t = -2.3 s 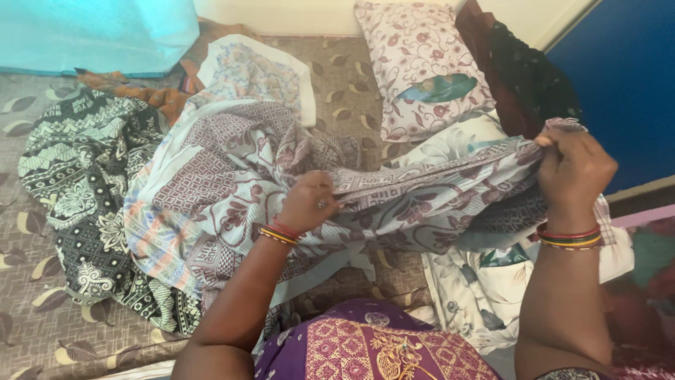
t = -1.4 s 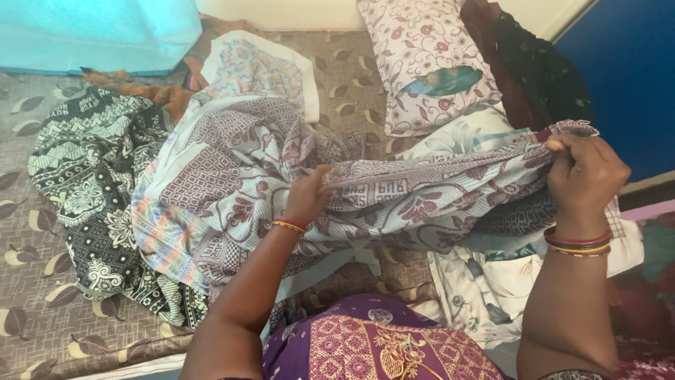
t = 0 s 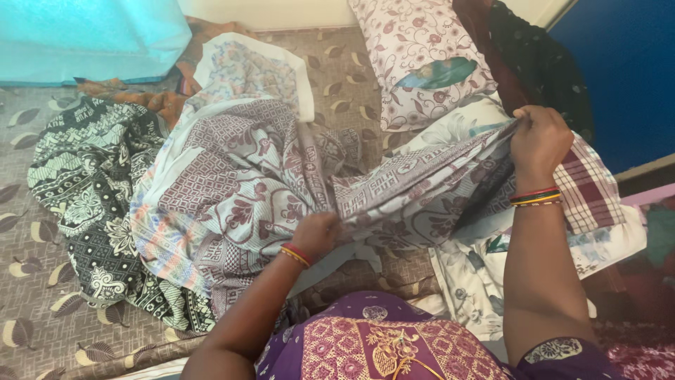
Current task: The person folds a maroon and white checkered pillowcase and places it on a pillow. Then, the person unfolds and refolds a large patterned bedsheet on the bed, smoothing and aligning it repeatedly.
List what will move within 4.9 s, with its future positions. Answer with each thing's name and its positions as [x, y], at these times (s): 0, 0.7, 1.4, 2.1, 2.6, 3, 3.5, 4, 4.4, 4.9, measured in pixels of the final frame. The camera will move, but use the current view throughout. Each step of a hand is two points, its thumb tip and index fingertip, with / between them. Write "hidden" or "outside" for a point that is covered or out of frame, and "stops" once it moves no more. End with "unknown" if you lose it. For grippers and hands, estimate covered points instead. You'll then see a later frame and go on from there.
maroon and pale grey patterned bedsheet: [332, 195] [314, 188] [283, 194] [298, 207] [327, 154] [339, 183] [360, 151] [341, 200] [348, 188] [359, 190]
left hand: [339, 226]/[334, 223] [305, 218]/[307, 210] [360, 208]/[353, 202] [307, 218]/[312, 197] [275, 106]/[272, 93] [311, 235]/[310, 229] [214, 133]/[204, 125] [301, 269]/[303, 263] [275, 178]/[279, 171] [318, 151]/[321, 146]
right hand: [524, 117]/[522, 116] [509, 132]/[507, 132] [360, 215]/[354, 201] [388, 211]/[381, 201] [420, 107]/[423, 102] [452, 108]/[455, 108] [602, 53]/[594, 51] [476, 147]/[473, 139] [488, 163]/[489, 155] [497, 184]/[493, 177]

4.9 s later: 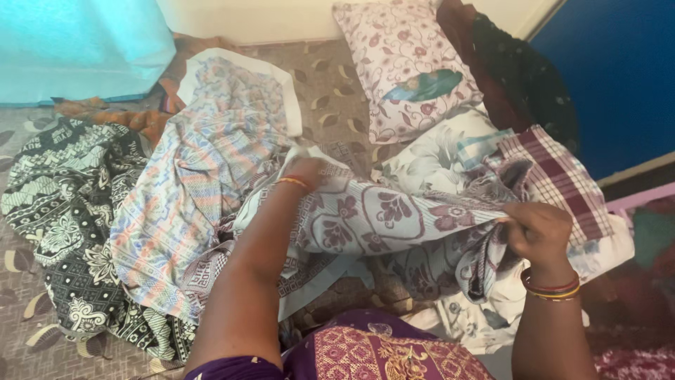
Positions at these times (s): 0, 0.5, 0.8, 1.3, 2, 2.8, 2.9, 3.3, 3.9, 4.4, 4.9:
maroon and pale grey patterned bedsheet: [364, 216] [368, 240] [374, 242] [369, 232] [370, 222] [373, 238] [373, 238] [378, 238] [385, 243] [387, 226] [386, 258]
left hand: [318, 173]/[321, 168] [435, 228]/[438, 215] [398, 224]/[390, 216] [309, 217]/[313, 206] [290, 166]/[292, 156] [331, 236]/[340, 213] [339, 242]/[346, 215] [335, 214]/[331, 209] [358, 238]/[368, 226] [322, 234]/[319, 221] [397, 229]/[410, 213]
right hand: [510, 215]/[507, 208] [484, 219]/[474, 214] [489, 215]/[480, 209] [510, 206]/[502, 199] [552, 203]/[553, 199] [567, 207]/[564, 201] [568, 207]/[565, 202] [575, 213]/[575, 207] [560, 227]/[558, 221] [574, 229]/[570, 218] [527, 233]/[515, 224]

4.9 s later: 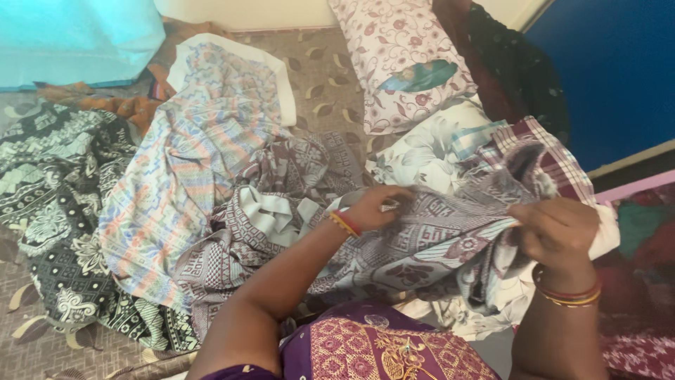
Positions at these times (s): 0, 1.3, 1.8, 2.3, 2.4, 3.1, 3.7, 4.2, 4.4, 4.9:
maroon and pale grey patterned bedsheet: [385, 243] [372, 257] [372, 263] [382, 239] [381, 235] [374, 224] [380, 230] stops
left hand: [396, 215]/[409, 199] [403, 239]/[415, 227] [413, 259]/[402, 239] [333, 242]/[320, 226] [327, 235]/[316, 218] [309, 197]/[305, 195] [349, 260]/[351, 248] [353, 252]/[348, 224] [353, 252]/[355, 236] [348, 231]/[347, 209]
right hand: [527, 218]/[516, 209] [479, 220]/[466, 216] [466, 220]/[456, 214] [522, 195]/[510, 193] [531, 191]/[520, 190] [562, 185]/[553, 178] [551, 184]/[545, 180] [544, 185]/[538, 182] [541, 186]/[532, 181] [535, 188]/[529, 180]

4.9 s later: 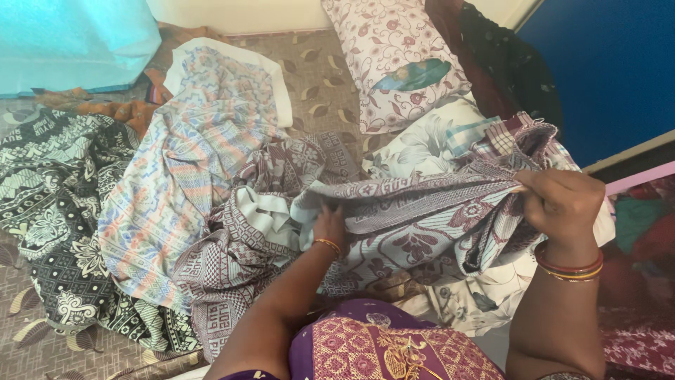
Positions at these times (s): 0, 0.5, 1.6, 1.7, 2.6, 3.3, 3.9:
maroon and pale grey patterned bedsheet: [380, 227] [381, 223] [378, 223] [377, 224] [379, 220] [384, 218] [379, 213]
left hand: [345, 232]/[343, 210] [349, 219]/[352, 195] [313, 229]/[316, 222] [318, 241]/[329, 231] [274, 197]/[268, 202] [355, 270]/[339, 250] [329, 245]/[327, 241]
right hand: [528, 184]/[521, 177] [528, 186]/[519, 179] [552, 177]/[546, 168] [551, 175]/[545, 168] [558, 167]/[557, 158] [546, 142]/[547, 131] [552, 129]/[550, 118]

